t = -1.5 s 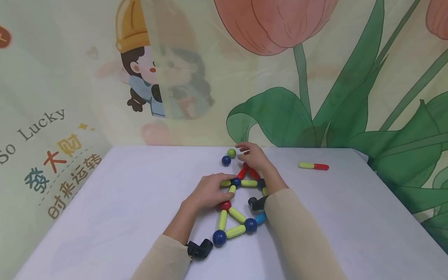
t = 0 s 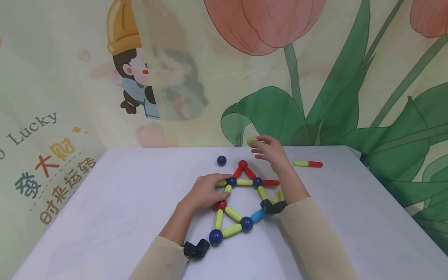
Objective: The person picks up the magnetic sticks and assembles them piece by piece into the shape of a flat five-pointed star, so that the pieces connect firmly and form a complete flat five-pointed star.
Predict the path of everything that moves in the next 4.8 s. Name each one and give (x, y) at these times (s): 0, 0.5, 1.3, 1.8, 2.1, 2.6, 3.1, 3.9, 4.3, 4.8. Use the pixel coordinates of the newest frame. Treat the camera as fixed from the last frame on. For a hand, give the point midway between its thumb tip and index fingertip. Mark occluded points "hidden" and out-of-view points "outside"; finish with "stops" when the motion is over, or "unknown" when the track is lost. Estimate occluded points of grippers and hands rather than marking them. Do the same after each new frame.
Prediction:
green magnetic ball: (251, 142) (270, 157) (287, 186) (285, 188) (285, 188) (285, 188) (285, 187) (276, 178) (240, 165) (240, 165)
star-shaped magnetic stick assembly: (244, 199) (245, 199) (245, 199) (246, 199) (245, 199) (246, 200) (246, 200) (248, 203) (258, 203) (252, 200)
left hand: (230, 186) (229, 186) (230, 187) (229, 186) (230, 187) (230, 186) (230, 186) (224, 191) (225, 197) (230, 185)
right hand: (252, 141) (269, 155) (286, 187) (282, 184) (281, 185) (283, 187) (281, 186) (277, 174) (271, 178) (268, 185)

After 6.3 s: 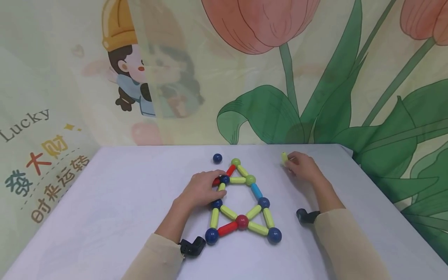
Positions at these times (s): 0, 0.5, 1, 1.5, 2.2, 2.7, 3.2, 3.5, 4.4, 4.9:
lime green magnetic stick: (286, 159) (271, 178) (263, 181) stops
red magnetic stick: (309, 161) (309, 161) (309, 161) (293, 166) (290, 169) (280, 182) (274, 195) (273, 196) (269, 193) (269, 193)
right hand: (286, 161) (272, 179) (265, 183) (293, 167) (290, 172) (282, 183) (275, 194) (273, 193) (253, 155) (223, 154)

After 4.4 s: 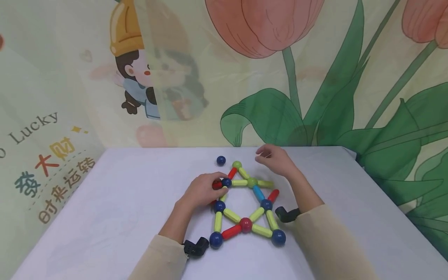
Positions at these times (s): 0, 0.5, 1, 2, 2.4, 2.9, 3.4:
dark blue magnetic ball: (221, 161) (221, 161) (223, 161) (255, 143) (272, 157) (282, 176) hidden
right hand: (256, 157) (227, 156) (221, 160) (255, 142) (271, 155) (280, 175) unknown

